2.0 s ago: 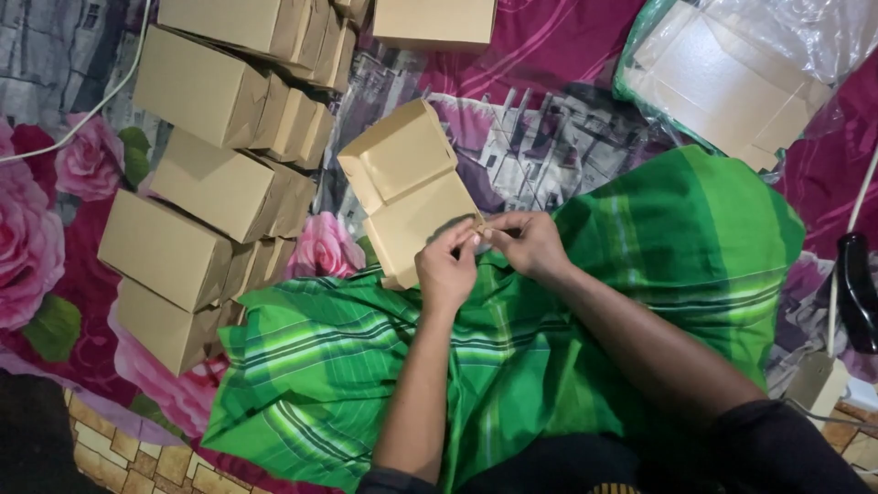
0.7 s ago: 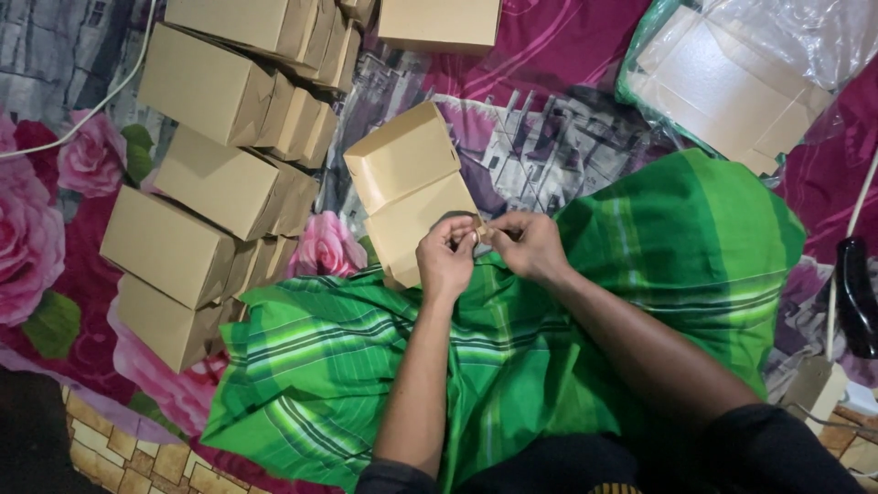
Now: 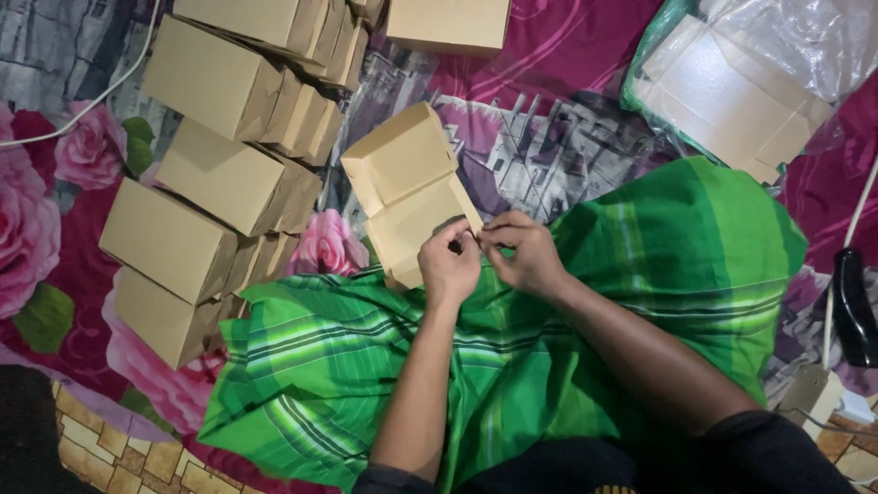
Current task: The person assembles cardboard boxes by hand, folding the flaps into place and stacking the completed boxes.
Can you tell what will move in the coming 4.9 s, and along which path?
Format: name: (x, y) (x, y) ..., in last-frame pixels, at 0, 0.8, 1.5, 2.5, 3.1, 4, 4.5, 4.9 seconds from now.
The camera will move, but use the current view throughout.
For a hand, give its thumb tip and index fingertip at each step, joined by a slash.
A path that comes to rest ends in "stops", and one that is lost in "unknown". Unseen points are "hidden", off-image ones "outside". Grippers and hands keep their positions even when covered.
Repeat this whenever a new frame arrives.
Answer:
brown cardboard box with hinged lid: (412, 195) (451, 154) (443, 156) (464, 137) (478, 159) (440, 185) (446, 183) (451, 173)
left hand: (469, 235)/(467, 222) (475, 232)/(476, 228) (478, 234)/(468, 221) (427, 221)/(424, 197) (416, 224)/(396, 192) (468, 254)/(475, 235) (488, 266)/(480, 234) (486, 257)/(475, 239)
right hand: (486, 247)/(481, 241) (480, 248)/(475, 202) (477, 249)/(474, 210) (557, 195)/(557, 179) (540, 198)/(540, 191) (497, 258)/(503, 257) (489, 261)/(490, 240) (491, 254)/(489, 230)

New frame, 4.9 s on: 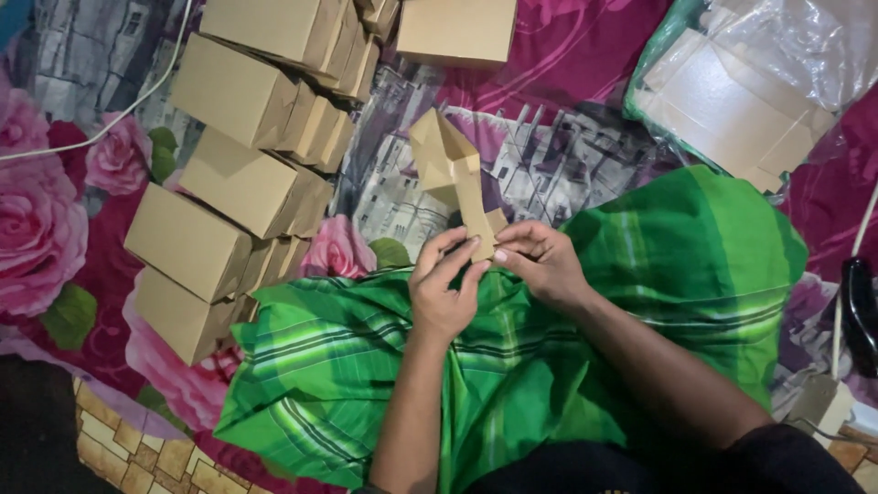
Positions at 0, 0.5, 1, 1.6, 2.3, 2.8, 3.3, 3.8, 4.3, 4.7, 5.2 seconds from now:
brown cardboard box with hinged lid: (456, 178) (478, 171) (509, 177) (522, 184) (530, 175) (484, 163) (463, 174) (456, 172) (460, 171) stops
left hand: (488, 259)/(477, 240) (503, 253)/(500, 242) (549, 271)/(532, 258) (562, 279)/(545, 255) (542, 273)/(530, 251) (468, 250)/(461, 241) (418, 251)/(416, 238) (410, 245)/(411, 239) (412, 246)/(414, 242) stops
right hand: (494, 256)/(493, 234) (515, 252)/(511, 241) (551, 254)/(554, 253) (566, 242)/(571, 252) (544, 244)/(553, 249) (492, 248)/(491, 235) (445, 250)/(448, 242) (436, 249)/(450, 238) (440, 242)/(446, 240) (436, 234)/(445, 230) (440, 248)/(458, 230)

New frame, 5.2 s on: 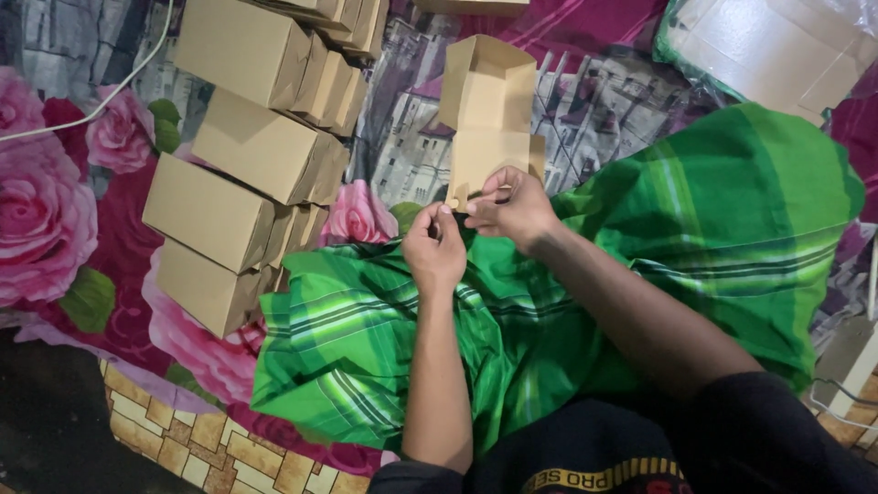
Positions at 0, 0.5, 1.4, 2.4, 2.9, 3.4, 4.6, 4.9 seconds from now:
brown cardboard box with hinged lid: (491, 126) (500, 122) (505, 127) (509, 127) (509, 128) (507, 129) (515, 128) (516, 130)
left hand: (440, 207)/(444, 203) (443, 205)/(448, 200) (446, 205)/(454, 202) (462, 209)/(467, 211) (464, 210)/(465, 209) (465, 215)/(467, 209) (473, 213)/(473, 209) (482, 220)/(480, 209)
right hand: (467, 210)/(484, 190) (468, 209)/(484, 189) (469, 210)/(469, 193) (475, 213)/(473, 197) (473, 215)/(472, 198) (476, 214)/(478, 199) (486, 213)/(479, 203) (490, 214)/(488, 209)

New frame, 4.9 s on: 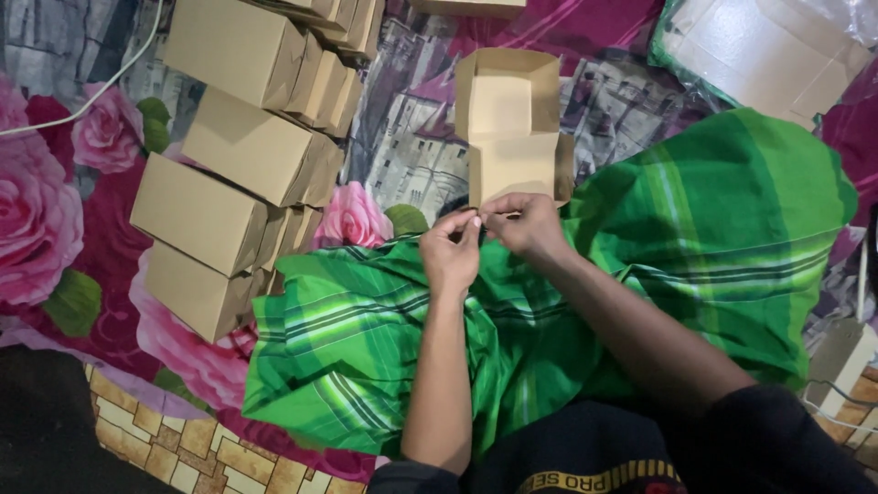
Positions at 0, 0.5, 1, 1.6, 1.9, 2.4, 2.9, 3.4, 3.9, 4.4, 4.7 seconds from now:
brown cardboard box with hinged lid: (512, 132) (510, 130) (506, 136) (496, 140) (494, 139) (494, 104) (502, 102) (485, 127) (469, 211) (460, 221) (457, 190)
left hand: (478, 222)/(476, 211) (494, 221)/(482, 209) (504, 215)/(490, 207) (478, 216)/(465, 187) (475, 215)/(462, 191) (463, 201)/(452, 184) (478, 206)/(469, 194) (483, 202)/(479, 197) (487, 214)/(487, 217) (486, 219)/(481, 228) (478, 208)/(473, 222)
right hand: (486, 217)/(484, 211) (500, 224)/(487, 218) (513, 227)/(504, 228) (524, 222)/(507, 214) (505, 214)/(492, 210) (553, 174)/(576, 138) (510, 190)/(506, 210) (522, 204)/(508, 198) (503, 196)/(514, 180) (505, 211)/(506, 200) (491, 215)/(495, 200)

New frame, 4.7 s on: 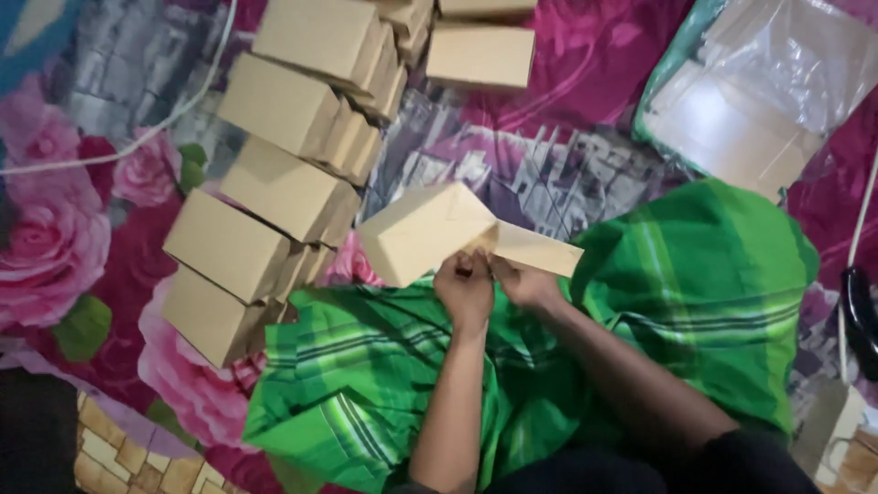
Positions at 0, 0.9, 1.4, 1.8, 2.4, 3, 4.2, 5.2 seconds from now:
brown cardboard box with hinged lid: (460, 233) (500, 174) (500, 177) (494, 178) (488, 183) (490, 187) (502, 179) (489, 183)
left hand: (478, 250)/(473, 263) (476, 242)/(471, 245) (480, 240)/(470, 241) (478, 242)/(469, 235) (477, 240)/(468, 239) (471, 239)/(463, 239) (465, 233)/(460, 240) (438, 227)/(443, 234)
right hand: (490, 257)/(494, 244) (522, 235)/(533, 222) (523, 233)/(529, 224) (514, 235)/(526, 222) (510, 240)/(524, 227) (507, 242)/(518, 226) (518, 235)/(522, 227) (548, 185)/(550, 183)

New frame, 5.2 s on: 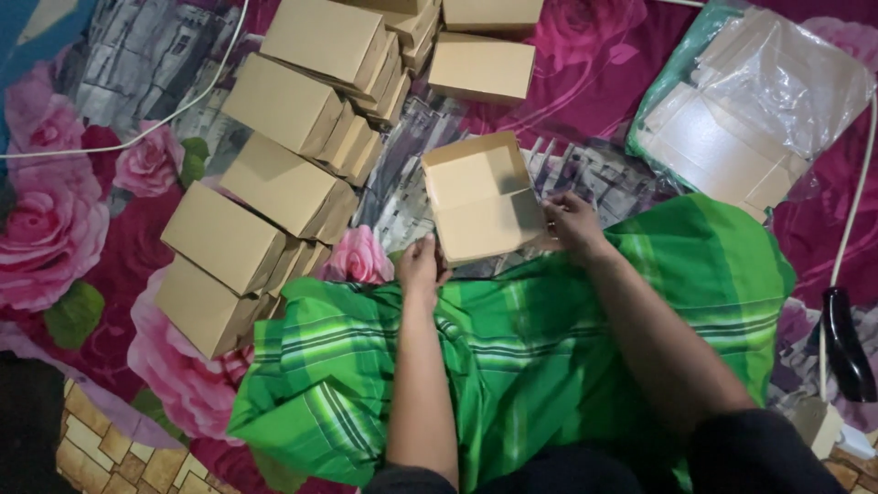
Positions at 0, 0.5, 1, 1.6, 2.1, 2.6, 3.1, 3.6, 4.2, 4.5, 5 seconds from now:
brown cardboard box with hinged lid: (483, 198) (480, 200) (473, 195) (474, 193) (475, 195) (470, 200) (468, 206) (473, 215) (478, 219) stops
left hand: (432, 238)/(436, 245) (444, 232)/(442, 236) (414, 229)/(417, 222) (450, 237)/(429, 226) (448, 240)/(431, 229) (442, 245)/(434, 251) (423, 225)/(422, 200) (419, 211)/(422, 196) stops
right hand: (540, 203)/(542, 201) (529, 208)/(534, 199) (550, 204)/(528, 193) (516, 220)/(527, 201) (517, 222)/(526, 206) (524, 217)/(519, 196) (519, 187)/(509, 168) (517, 185)/(510, 173) (520, 178)/(519, 171) stops

